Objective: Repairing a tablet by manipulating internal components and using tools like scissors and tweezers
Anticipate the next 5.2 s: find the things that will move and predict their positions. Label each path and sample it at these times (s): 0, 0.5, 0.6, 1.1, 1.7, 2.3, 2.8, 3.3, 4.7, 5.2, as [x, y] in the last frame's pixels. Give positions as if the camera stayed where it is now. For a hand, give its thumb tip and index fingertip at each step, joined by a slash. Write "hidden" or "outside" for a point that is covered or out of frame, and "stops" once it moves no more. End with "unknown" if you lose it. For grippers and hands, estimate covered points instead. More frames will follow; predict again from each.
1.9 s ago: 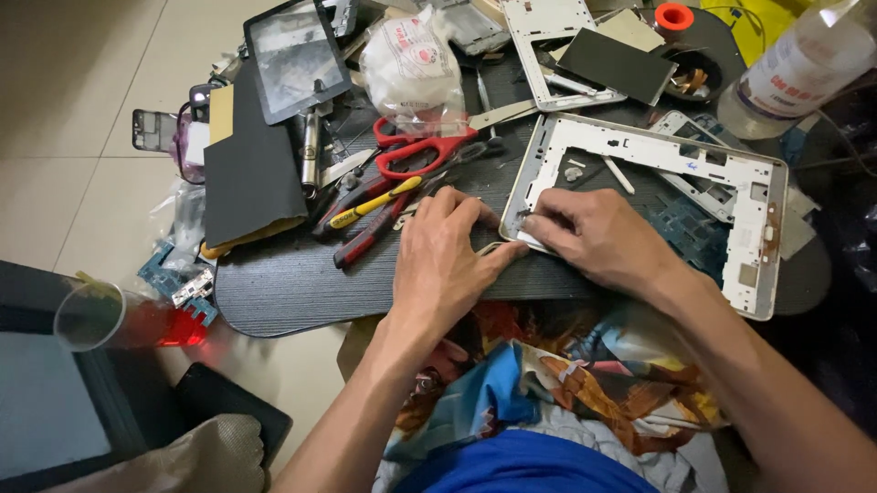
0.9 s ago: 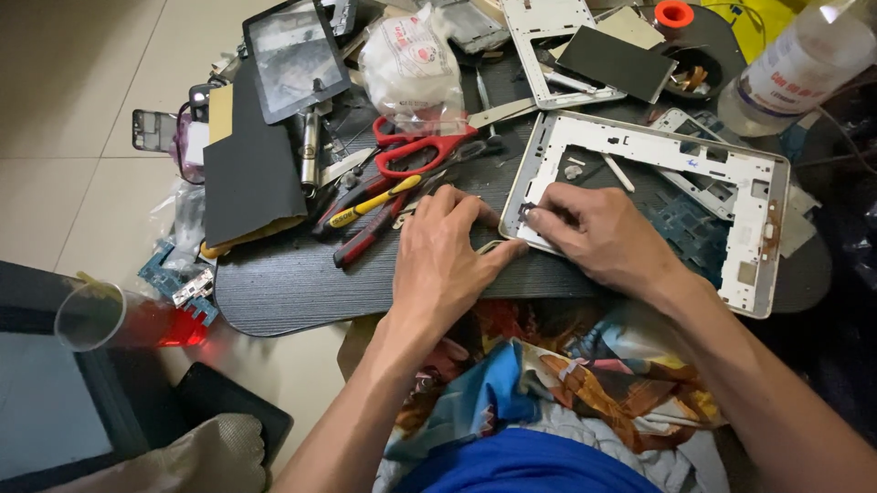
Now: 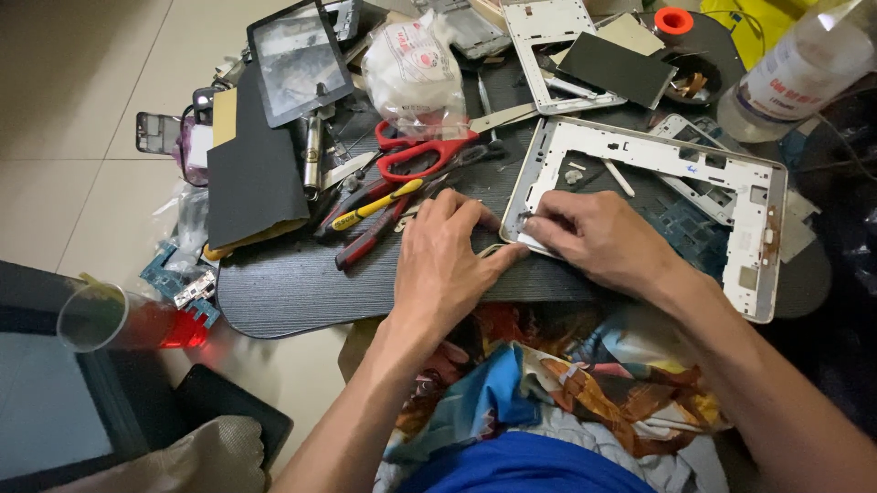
small grey cotton wad: [521, 220] [521, 218] [517, 225] [517, 214] [519, 209] [510, 223] [514, 220] [515, 213] [545, 162] [589, 142]
left hand: [518, 252]/[490, 233] [519, 251]/[491, 233] [518, 253]/[490, 234] [517, 250]/[491, 234] [518, 247]/[491, 228] [514, 246]/[488, 227] [514, 251]/[491, 231] [514, 251]/[493, 233] [516, 249]/[489, 227] [470, 272]/[462, 261]
right hand: [535, 232]/[551, 237] [533, 229]/[547, 237] [533, 232]/[547, 240] [529, 222]/[546, 236] [531, 217]/[544, 224] [524, 229]/[534, 233] [527, 223]/[538, 235] [527, 221]/[540, 228] [553, 174]/[562, 186] [597, 143]/[603, 147]

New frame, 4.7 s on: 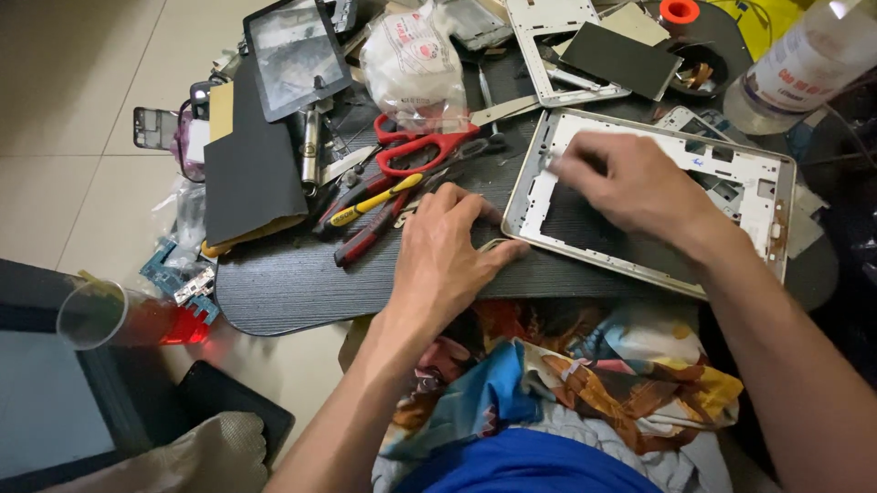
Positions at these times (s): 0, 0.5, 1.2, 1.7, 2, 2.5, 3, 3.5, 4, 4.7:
white tablet frame with silver rim: [652, 207] [652, 207] [652, 207] [653, 208] [655, 211] [665, 201] [663, 205] [658, 208] [657, 209] [672, 239]
curved metal tweezers: [489, 245] [486, 257] [473, 229] [462, 234] [472, 238] [490, 241] [509, 244] [460, 220] [463, 208] hidden
small grey cotton wad: [550, 160] [596, 139] [555, 141] [589, 164] [589, 164] [589, 164] [589, 164] [589, 164] hidden hidden
left hand: [520, 249]/[493, 225] [474, 271]/[466, 260] [470, 242]/[459, 237] [473, 241]/[468, 222] [480, 246]/[477, 230] [495, 248]/[490, 257] [500, 252]/[499, 248] [457, 223]/[447, 214] [464, 220]/[454, 209] [471, 210]/[461, 192]
right hand: [558, 172]/[567, 184] [603, 141]/[610, 145] [570, 143]/[576, 157] [576, 160]/[612, 114] [593, 150]/[613, 109] [597, 130]/[628, 83] [600, 136]/[622, 92] [595, 148]/[614, 102] [593, 150]/[601, 102] [508, 178]/[519, 158]

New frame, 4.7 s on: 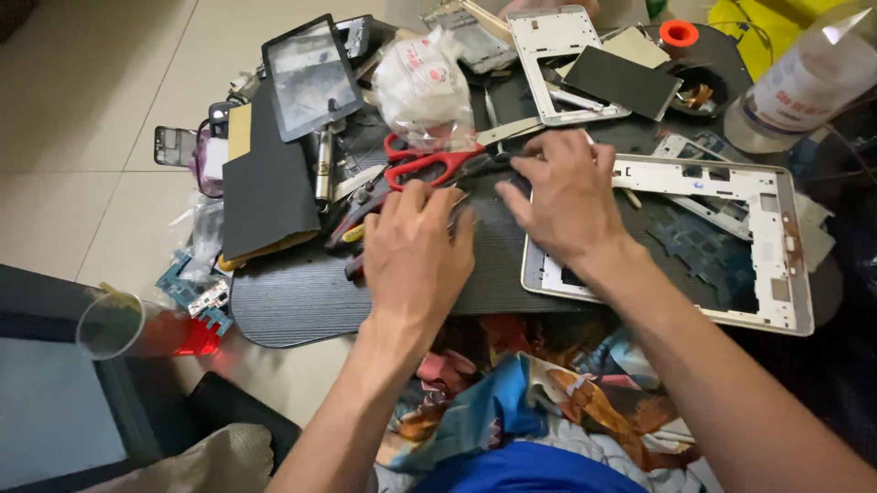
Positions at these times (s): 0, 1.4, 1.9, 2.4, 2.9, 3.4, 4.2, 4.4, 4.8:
red-handled scissors: [454, 151] [471, 211] [476, 227] [534, 256] [526, 257] [521, 259] [486, 265] [433, 195] [439, 163]
small black sandpaper piece: hidden [510, 210] [551, 171] [568, 160] [559, 158] [544, 173] [582, 187] hidden hidden
left hand: [468, 220]/[458, 202] [454, 236]/[447, 229] [508, 270]/[484, 238] [558, 301]/[515, 284] [546, 303]/[509, 287] [541, 301]/[512, 290] [504, 286]/[487, 261] [430, 231]/[403, 215] [414, 197]/[407, 181]
right hand: [504, 188]/[515, 169] [492, 235]/[519, 193] [563, 164]/[551, 152] [583, 154]/[580, 156] [572, 159]/[570, 164] [556, 170]/[554, 177] [588, 191]/[587, 201] [593, 198]/[615, 208] [529, 197]/[533, 174]

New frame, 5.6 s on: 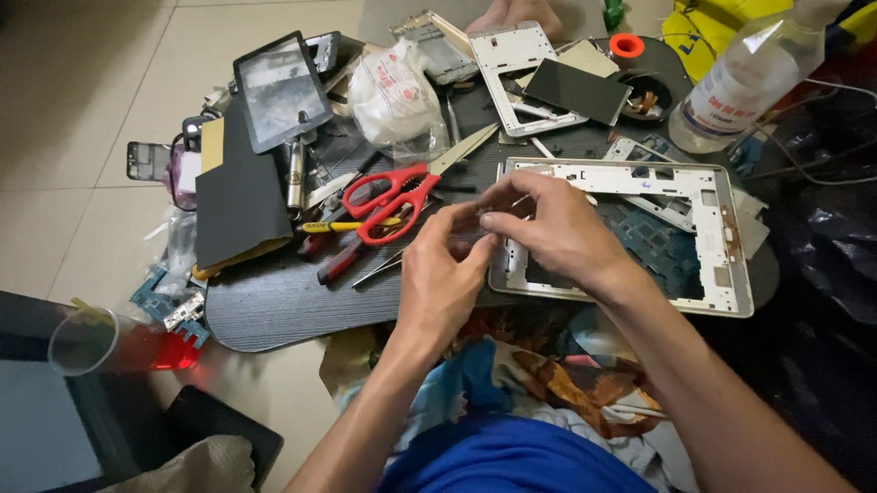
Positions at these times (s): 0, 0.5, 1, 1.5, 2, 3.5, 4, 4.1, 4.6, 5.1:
tiny sandpaper snippet: [484, 215] [490, 225] [497, 252] [498, 262] [503, 253] hidden hidden hidden hidden hidden
left hand: [498, 244]/[484, 211] [487, 243]/[484, 229] [496, 270]/[506, 269] [500, 279]/[496, 290] [516, 275]/[503, 254] [492, 262]/[489, 262] [494, 247]/[486, 252] [495, 265]/[487, 270] [491, 256]/[490, 261] [498, 245]/[494, 250]
right hand: [489, 227]/[487, 207] [492, 232]/[498, 207] [508, 171]/[538, 134] [502, 178]/[521, 150] [504, 177]/[521, 151] [503, 174]/[521, 149] [504, 175]/[521, 150] [504, 172]/[521, 148] [505, 178]/[520, 152] [506, 180]/[520, 153]

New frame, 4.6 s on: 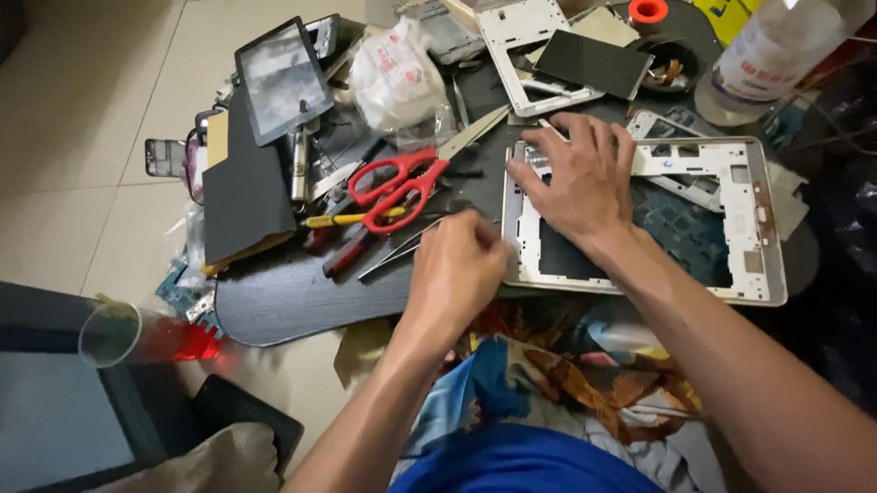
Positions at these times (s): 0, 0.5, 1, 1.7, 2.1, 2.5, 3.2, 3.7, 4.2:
left hand: [498, 251]/[498, 256] [505, 240]/[502, 245] [501, 265]/[497, 271] [501, 239]/[497, 249] [503, 228]/[497, 237] [503, 241]/[492, 250] [515, 257]/[506, 261] [538, 281]/[512, 235] [551, 281]/[510, 237]

